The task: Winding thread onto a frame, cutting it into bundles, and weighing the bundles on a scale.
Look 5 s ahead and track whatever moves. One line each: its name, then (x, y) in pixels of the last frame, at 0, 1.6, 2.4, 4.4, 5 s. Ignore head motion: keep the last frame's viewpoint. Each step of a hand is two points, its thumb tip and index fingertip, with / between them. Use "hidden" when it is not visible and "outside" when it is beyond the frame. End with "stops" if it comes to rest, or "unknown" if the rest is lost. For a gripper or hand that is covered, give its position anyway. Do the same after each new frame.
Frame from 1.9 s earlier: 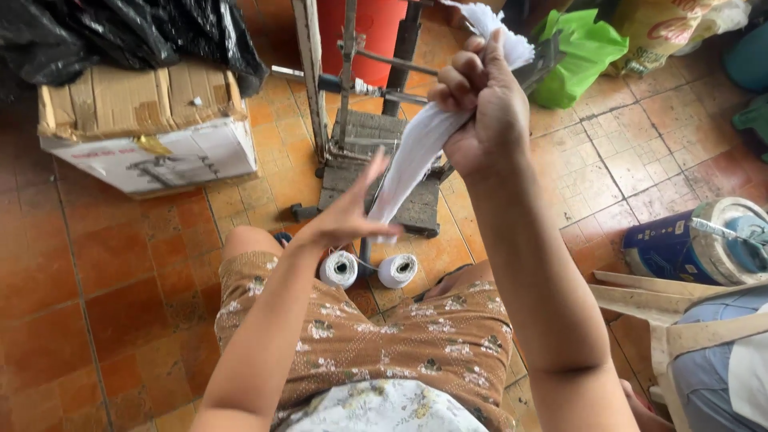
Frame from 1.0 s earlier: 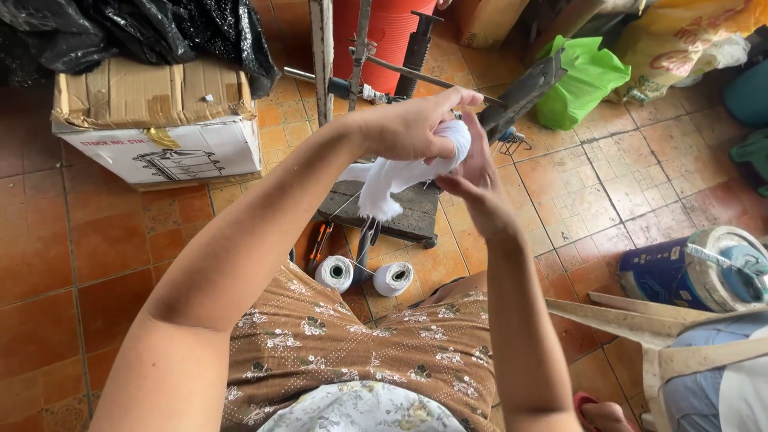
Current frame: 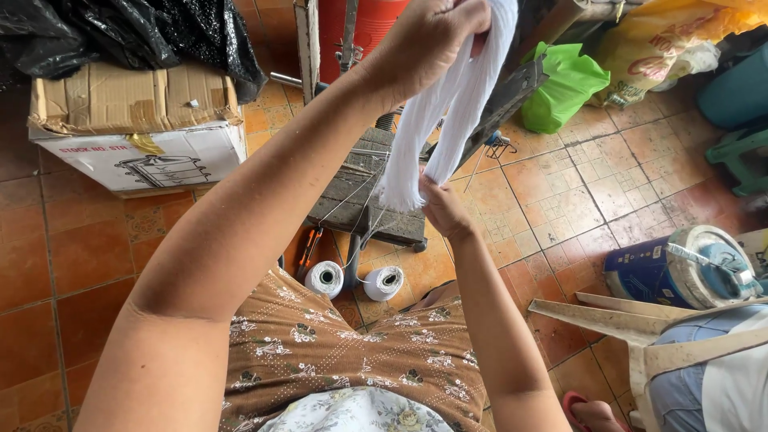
white thread bundle: (462, 90) (427, 98) (451, 221) (428, 216) (461, 198)
orange and black utility knife: (308, 250) (308, 250) (308, 250) (230, 208) (411, 250)
right hand: (418, 177)/(413, 174) (386, 180)/(385, 181) (461, 206)/(453, 209) (438, 208)/(429, 213) (470, 182)/(458, 190)

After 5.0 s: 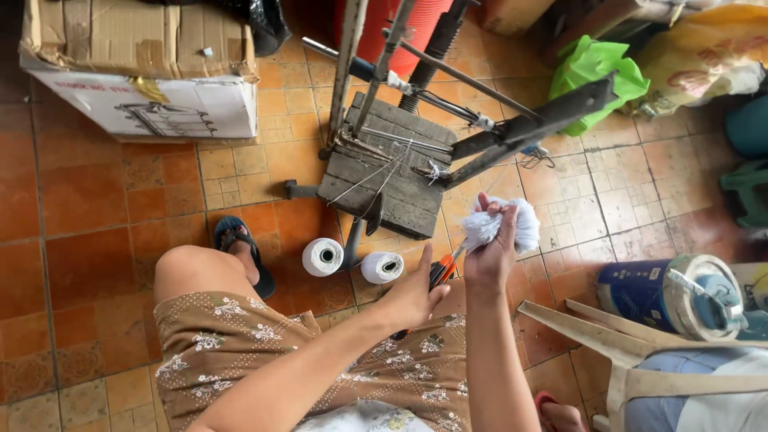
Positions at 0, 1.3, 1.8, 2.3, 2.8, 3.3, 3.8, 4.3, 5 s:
white thread bundle: (502, 226) (487, 249) (475, 215) (486, 214) (446, 250) (424, 251) (440, 254) (420, 258) (404, 187)
orange and black utility knife: (439, 274) (353, 256) (358, 173) (364, 182) (364, 182) (364, 182) (364, 182) (364, 182) (357, 164)
left hand: (444, 288)/(426, 249) (367, 255)/(359, 231) (360, 190)/(350, 164) (436, 232)/(444, 244) (417, 209)/(441, 252) (469, 233)/(457, 251) (457, 274)/(455, 248) (436, 228)/(411, 189) (358, 178)/(351, 164)
right hand: (515, 210)/(500, 216) (470, 224)/(467, 213) (476, 200)/(464, 202) (495, 199)/(484, 200) (427, 270)/(430, 281) (394, 351)/(390, 329) (430, 277)/(438, 209) (403, 255)/(409, 252) (413, 156)/(409, 156)

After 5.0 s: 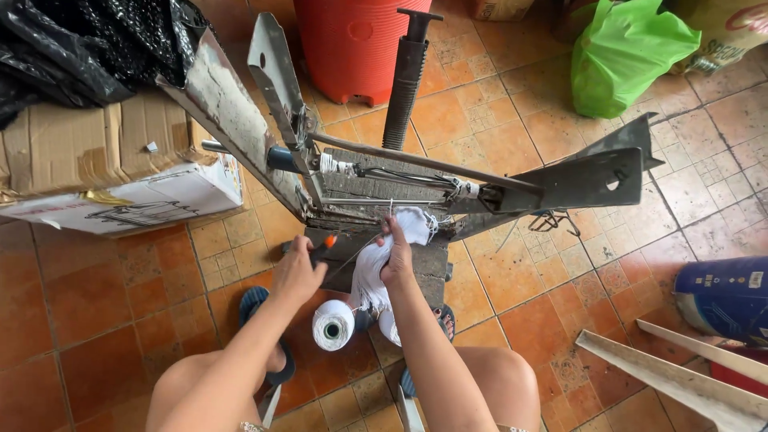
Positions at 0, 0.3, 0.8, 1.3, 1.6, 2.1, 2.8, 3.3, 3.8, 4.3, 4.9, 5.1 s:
white thread bundle: (386, 258) (383, 266) (387, 272) (402, 293) (399, 329) (423, 381) (452, 421) outside outside (391, 422) outside outside
orange and black utility knife: (322, 245) (340, 244) (325, 238) (301, 257) (336, 263) stops
left hand: (322, 265)/(312, 249) (360, 251)/(344, 243) (360, 243)/(349, 230) (332, 257)/(317, 249) (358, 271)/(348, 253) (363, 365)/(368, 391) outside (402, 329)/(414, 350) outside outside (375, 297)/(368, 311) (393, 287)/(380, 306)
right hand: (391, 219)/(387, 217) (396, 231)/(393, 235) (399, 239)/(404, 251) (429, 274)/(427, 282) (404, 299)/(405, 312) (422, 356)/(419, 366) (435, 399)/(432, 386) outside outside (421, 403)/(369, 384) outside (351, 424)/(350, 422)

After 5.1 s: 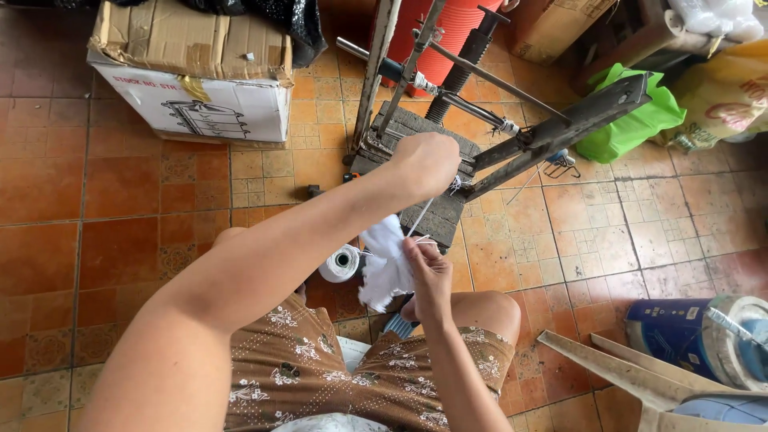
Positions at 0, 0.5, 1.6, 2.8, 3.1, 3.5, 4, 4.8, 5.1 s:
white thread bundle: (386, 258) (425, 231) (441, 215) (441, 204) (440, 207) (440, 208) (436, 207) (431, 209) (429, 212)
left hand: (449, 166)/(434, 179) (413, 244)/(400, 257) (431, 203)/(426, 205) (442, 184)/(425, 193) (439, 195)/(437, 195) (428, 198)/(425, 199) (431, 195)/(437, 200) (428, 185)/(424, 192) (406, 179)/(403, 187)
right hand: (403, 241)/(398, 246) (430, 246)/(434, 239) (441, 199)/(432, 199) (432, 194)/(422, 204) (434, 196)/(427, 207) (439, 199)/(430, 198) (441, 203)/(437, 195) (431, 215)/(436, 209) (428, 226)/(428, 230)

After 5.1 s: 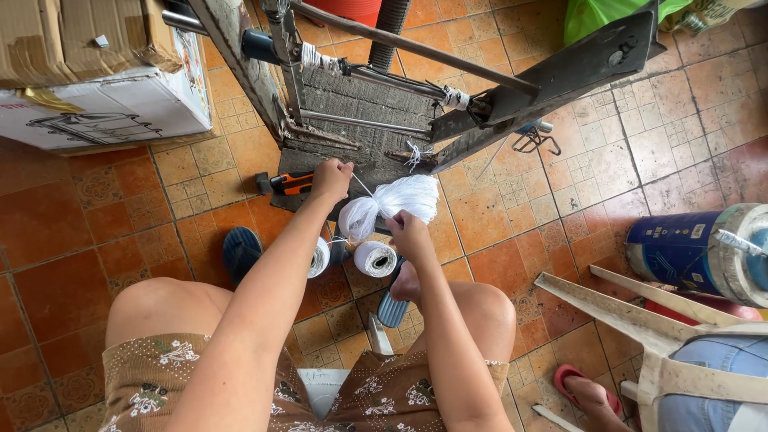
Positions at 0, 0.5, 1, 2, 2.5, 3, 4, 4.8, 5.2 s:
white thread bundle: (386, 204) (394, 204) (387, 207) (387, 207) (386, 206) (387, 205) (413, 216) (406, 212) outside
left hand: (352, 167)/(351, 177) (393, 193)/(381, 200) (378, 194)/(378, 193) (379, 204)/(379, 202) (380, 196)/(377, 204) (367, 187)/(365, 190) (399, 253)/(413, 219) (496, 192)/(447, 174) unknown
right hand: (386, 224)/(388, 227) (370, 204)/(377, 199) (389, 195)/(388, 197) (377, 207)/(389, 203) (387, 198)/(392, 201) (379, 212)/(388, 211) (379, 268)/(407, 217) (389, 262)/(393, 247) (616, 342)/(611, 325)

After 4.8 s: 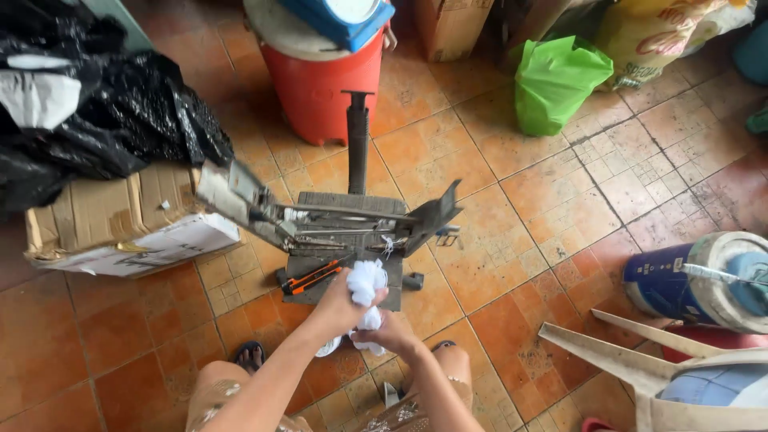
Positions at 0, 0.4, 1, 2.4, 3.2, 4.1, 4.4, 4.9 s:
white thread bundle: (367, 300) (509, 272) (639, 122) outside outside stops
left hand: (387, 295)/(364, 285) (657, 277)/(588, 252) outside outside outside outside outside outside
right hand: (350, 341)/(356, 329) (506, 383)/(506, 370) (766, 342)/(748, 337) outside outside outside outside outside

